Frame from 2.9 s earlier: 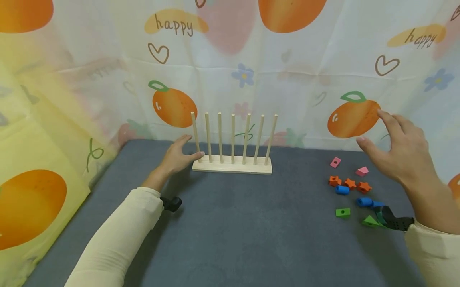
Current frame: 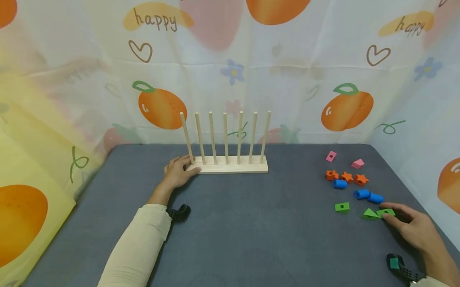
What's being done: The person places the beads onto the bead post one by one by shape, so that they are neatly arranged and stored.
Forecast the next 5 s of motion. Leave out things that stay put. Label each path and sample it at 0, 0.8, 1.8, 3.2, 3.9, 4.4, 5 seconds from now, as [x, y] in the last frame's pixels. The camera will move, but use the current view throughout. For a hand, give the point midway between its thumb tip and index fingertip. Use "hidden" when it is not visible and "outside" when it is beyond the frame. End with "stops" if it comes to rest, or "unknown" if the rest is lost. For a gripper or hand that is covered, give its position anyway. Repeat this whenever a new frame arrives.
green triangular bead: [386, 213] [391, 194] [345, 152] [238, 106] [191, 97] [181, 104] [182, 113]
right hand: [375, 208] [384, 187] [338, 152] [233, 107] [184, 97] [172, 104] [175, 111]

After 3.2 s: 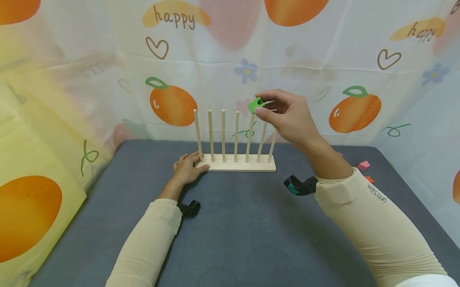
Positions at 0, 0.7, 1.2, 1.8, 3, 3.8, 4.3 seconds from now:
green triangular bead: [256, 104] [208, 95] [195, 102] [195, 111] [198, 142] [199, 158] [200, 161]
right hand: [251, 106] [202, 95] [187, 101] [189, 108] [196, 137] [199, 151] [201, 152]

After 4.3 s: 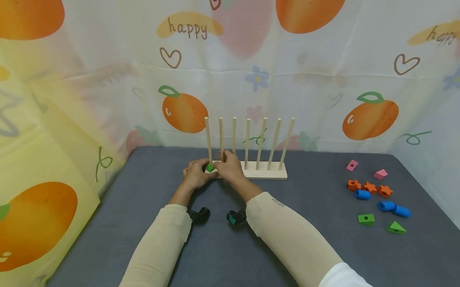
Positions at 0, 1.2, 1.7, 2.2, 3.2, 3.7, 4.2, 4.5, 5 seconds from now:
green triangular bead: [396, 228] [396, 228] [396, 228] [396, 228] [396, 228] [396, 228] [396, 228] [392, 227] [389, 222]
right hand: [211, 158] [237, 134] [283, 135] [336, 145] [415, 186] [398, 200] [387, 211] [385, 216] [385, 216]

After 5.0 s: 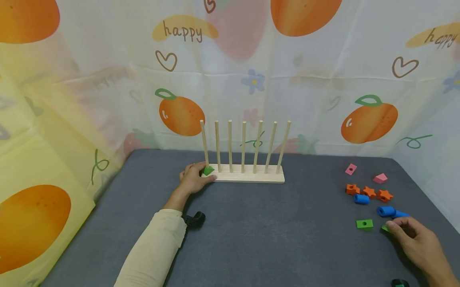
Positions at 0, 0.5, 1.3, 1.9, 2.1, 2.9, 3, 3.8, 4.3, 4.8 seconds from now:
green triangular bead: [387, 228] [395, 211] [371, 157] [339, 134] [323, 125] [265, 104] [258, 102] [208, 105] [201, 115] [201, 119]
right hand: [385, 221] [393, 204] [367, 156] [339, 132] [322, 123] [263, 101] [256, 100] [205, 101] [195, 110] [191, 119]

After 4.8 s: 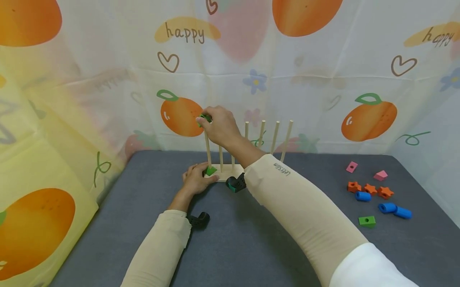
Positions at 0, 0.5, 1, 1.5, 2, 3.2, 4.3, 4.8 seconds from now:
green triangular bead: [204, 120] [202, 126] [202, 133] [205, 147] [206, 159] [210, 168] stops
right hand: [194, 120] [200, 118] [199, 128] [202, 142] [204, 153] [216, 162] [272, 140] [321, 145]

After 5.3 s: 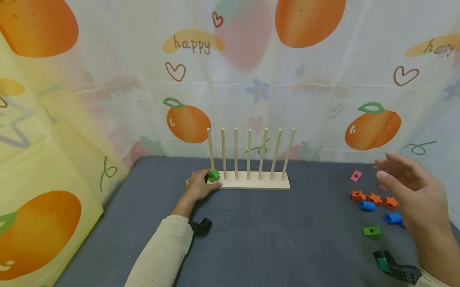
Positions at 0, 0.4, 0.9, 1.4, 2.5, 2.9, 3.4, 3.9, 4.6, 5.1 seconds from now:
green triangular bead: [372, 231] [372, 231] [372, 231] [372, 231] [378, 214] [370, 202] [353, 186] [334, 165] [292, 134] [258, 113]
right hand: [374, 166] [382, 190] [377, 209] [362, 225] [368, 210] [359, 201] [347, 186] [331, 164] [289, 134] [255, 113]

